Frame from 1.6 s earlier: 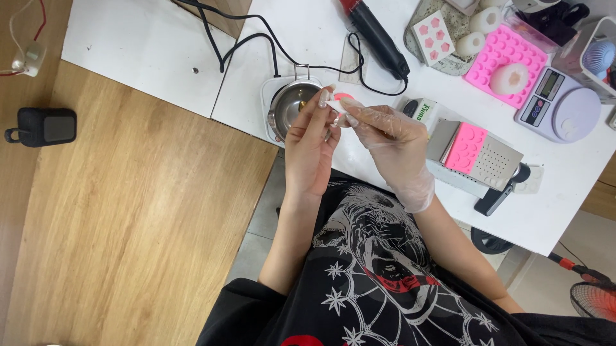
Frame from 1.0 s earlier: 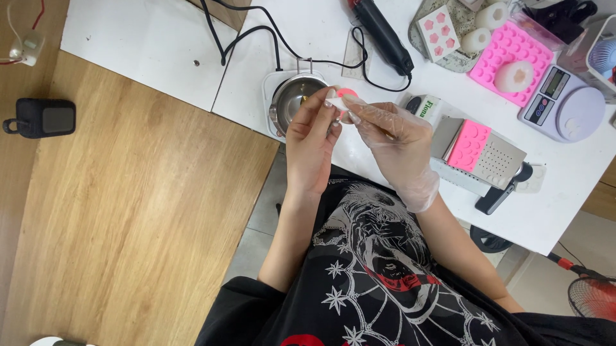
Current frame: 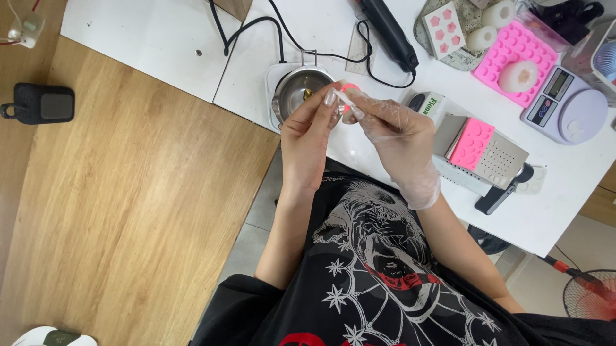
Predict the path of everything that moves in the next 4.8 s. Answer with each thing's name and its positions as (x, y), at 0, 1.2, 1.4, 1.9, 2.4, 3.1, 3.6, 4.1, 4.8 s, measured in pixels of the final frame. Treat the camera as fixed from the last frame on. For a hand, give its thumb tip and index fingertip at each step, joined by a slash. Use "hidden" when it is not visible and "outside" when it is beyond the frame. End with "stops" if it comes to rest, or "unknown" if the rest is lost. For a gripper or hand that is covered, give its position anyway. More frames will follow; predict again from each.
left hand: (327, 101)/(337, 85) (314, 102)/(325, 89) (315, 103)/(326, 91) (312, 100)/(319, 88) (314, 102)/(321, 94) (315, 103)/(320, 91) (311, 104)/(315, 91) (303, 100)/(313, 92) (282, 102)/(305, 95)
right hand: (357, 114)/(355, 94) (348, 118)/(346, 98) (348, 116)/(346, 97) (349, 117)/(345, 100) (347, 116)/(344, 98) (343, 116)/(339, 99) (342, 118)/(337, 102) (341, 115)/(336, 103) (342, 118)/(336, 107)

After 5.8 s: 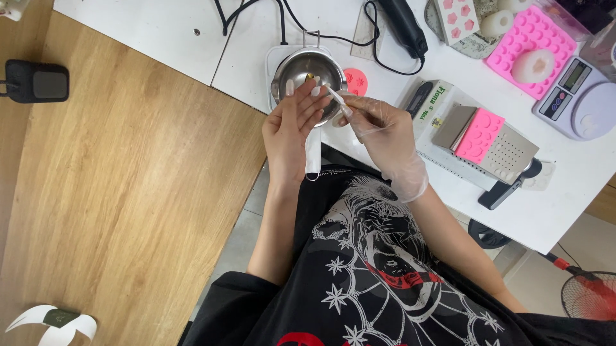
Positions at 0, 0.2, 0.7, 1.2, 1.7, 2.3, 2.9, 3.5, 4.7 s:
left hand: (289, 91)/(313, 83) (290, 92)/(314, 82) (306, 98)/(311, 86) stops

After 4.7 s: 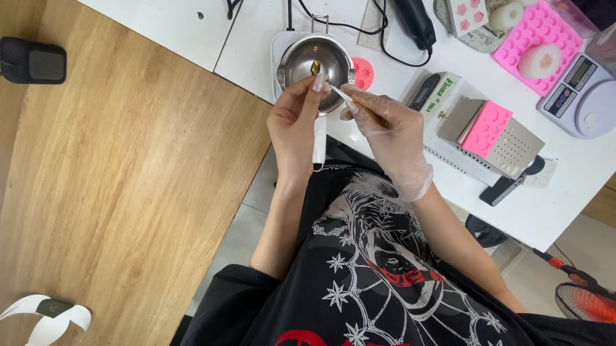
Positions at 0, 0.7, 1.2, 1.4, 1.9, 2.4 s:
left hand: (317, 88)/(320, 78) (317, 90)/(323, 86) (330, 92)/(332, 77) (323, 88)/(325, 80) (329, 100)/(327, 96) (319, 93)/(318, 86)

